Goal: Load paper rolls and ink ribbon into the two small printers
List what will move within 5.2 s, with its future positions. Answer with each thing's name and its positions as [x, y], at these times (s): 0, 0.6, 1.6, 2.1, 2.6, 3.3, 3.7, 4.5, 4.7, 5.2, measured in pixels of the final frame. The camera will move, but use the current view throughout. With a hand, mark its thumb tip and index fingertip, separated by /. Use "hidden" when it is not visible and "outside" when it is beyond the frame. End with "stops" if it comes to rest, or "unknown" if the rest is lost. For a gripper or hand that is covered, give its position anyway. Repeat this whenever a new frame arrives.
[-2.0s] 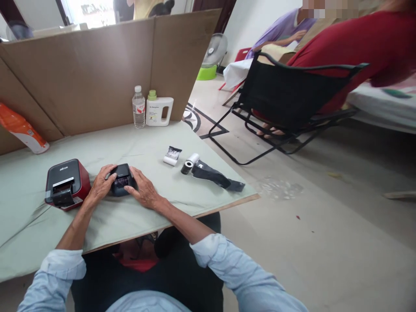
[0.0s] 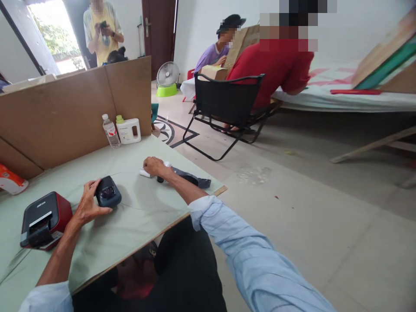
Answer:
small dark blue printer: [108, 192] [126, 164] [131, 169] stops
red and black printer: [46, 221] [46, 221] [46, 221] [46, 221] [46, 221] [42, 231] [55, 227] [89, 222] [91, 218] [91, 218]
small black and white roll: [146, 172] [135, 182] [140, 192] [144, 185] [139, 193] stops
left hand: [110, 208]/[102, 179] [130, 177]/[119, 155] [140, 197]/[144, 186] [146, 193]/[143, 180] [129, 221]/[127, 202] [55, 250]/[44, 234] [69, 244]/[57, 229] [104, 248]/[83, 220] [102, 253]/[85, 229] [92, 267]/[82, 242]
right hand: [147, 168]/[145, 168] [139, 182]/[136, 183] [160, 178]/[158, 173] [161, 180]/[161, 172] [139, 200]/[135, 194] [66, 241]/[60, 219] [77, 239]/[73, 215] [110, 231]/[107, 204] [112, 236]/[108, 209] [191, 168]/[192, 162]

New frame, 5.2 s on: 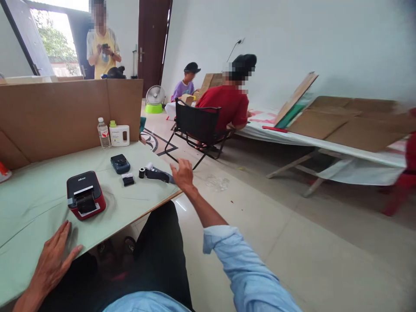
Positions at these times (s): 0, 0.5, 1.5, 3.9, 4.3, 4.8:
left hand: [79, 245]/[73, 222] [83, 248]/[94, 237] [87, 249]/[92, 252] [75, 195]/[74, 186] [78, 204]/[79, 190] [77, 206]/[77, 189]
right hand: [170, 166]/[171, 162] [182, 177]/[186, 183] [192, 181]/[194, 181] [104, 207]/[101, 185] [98, 213]/[94, 186] [98, 211]/[96, 183]

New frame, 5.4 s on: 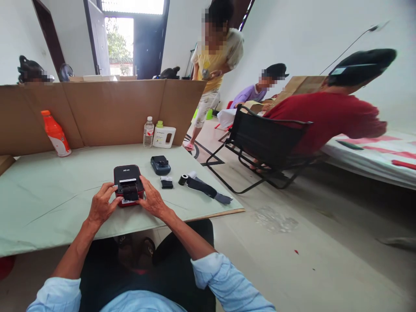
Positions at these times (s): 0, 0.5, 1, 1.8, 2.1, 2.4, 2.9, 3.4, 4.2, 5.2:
black ink ribbon roll: [129, 192] [129, 192] [129, 192] [129, 192] [129, 192] [129, 192] [128, 187] [127, 175] [127, 168] [140, 157]
left hand: [120, 196]/[119, 188] [120, 196]/[119, 190] [119, 195]/[118, 191] [113, 176]/[118, 171] [113, 168]/[117, 161] [116, 169]/[117, 163] [118, 179]/[119, 173] [119, 178]/[121, 174] [124, 174]/[121, 177] [134, 170]/[134, 168]
right hand: [134, 198]/[138, 175] [133, 198]/[137, 174] [132, 197]/[136, 174] [134, 196]/[134, 173] [135, 196]/[134, 174] [136, 195]/[132, 177] [137, 184]/[128, 182] [132, 170]/[128, 172] [129, 165]/[129, 170] [139, 151]/[142, 156]

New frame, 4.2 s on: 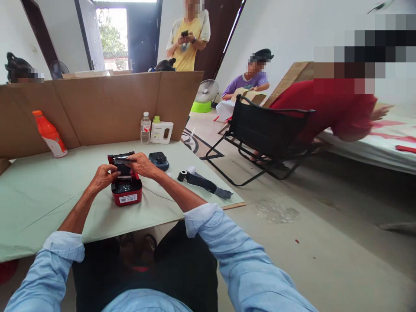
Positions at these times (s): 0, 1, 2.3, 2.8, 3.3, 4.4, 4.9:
black ink ribbon roll: [183, 175] [183, 175] [183, 175] [183, 175] [183, 175] [186, 166] [184, 168]
black ink ribbon roll: [122, 168] [131, 156] [171, 177] [214, 154] hidden [208, 163] [197, 163]
left hand: [121, 174]/[118, 177] [129, 169]/[130, 167] [167, 175]/[172, 180] [209, 154]/[211, 156] [203, 162]/[202, 158] [196, 176]/[196, 162] [186, 173]/[193, 164]
right hand: [125, 164]/[125, 170] [133, 149]/[137, 155] [198, 183]/[195, 181] [217, 158]/[211, 158] unknown

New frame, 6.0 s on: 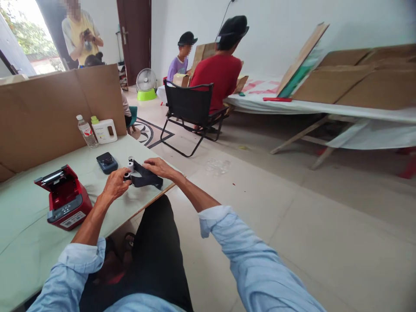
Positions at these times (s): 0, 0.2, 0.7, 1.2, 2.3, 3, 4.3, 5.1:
red and black printer: [67, 200] [67, 200] [67, 200] [67, 200] [67, 200] [67, 200] [65, 212] [68, 209]
black ink ribbon roll: [128, 177] [128, 178] [106, 204] [65, 197] [71, 199] [70, 200] hidden hidden
left hand: [129, 181]/[133, 173] [128, 184]/[133, 175] [103, 208]/[109, 202] [62, 207]/[64, 203] [68, 207]/[71, 205] [64, 209]/[69, 210] [66, 230]/[60, 209] [70, 228]/[62, 209]
right hand: [142, 166]/[142, 168] [141, 182]/[140, 177] [128, 201]/[132, 204] [64, 191]/[67, 192] [71, 195]/[67, 198] [72, 200]/[67, 202] [82, 224]/[75, 198] [87, 219]/[80, 198]

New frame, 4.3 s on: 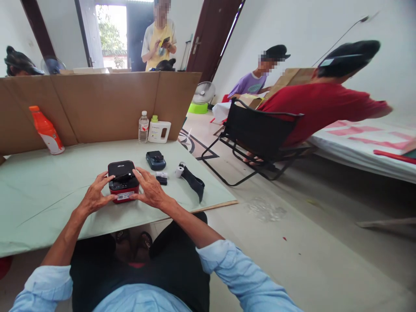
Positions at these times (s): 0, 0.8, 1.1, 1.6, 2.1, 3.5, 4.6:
left hand: [117, 196]/[115, 177] [118, 196]/[116, 178] [118, 195]/[114, 177] [122, 197]/[113, 172] [119, 199]/[108, 175] [116, 196]/[122, 186] [113, 199]/[119, 184]

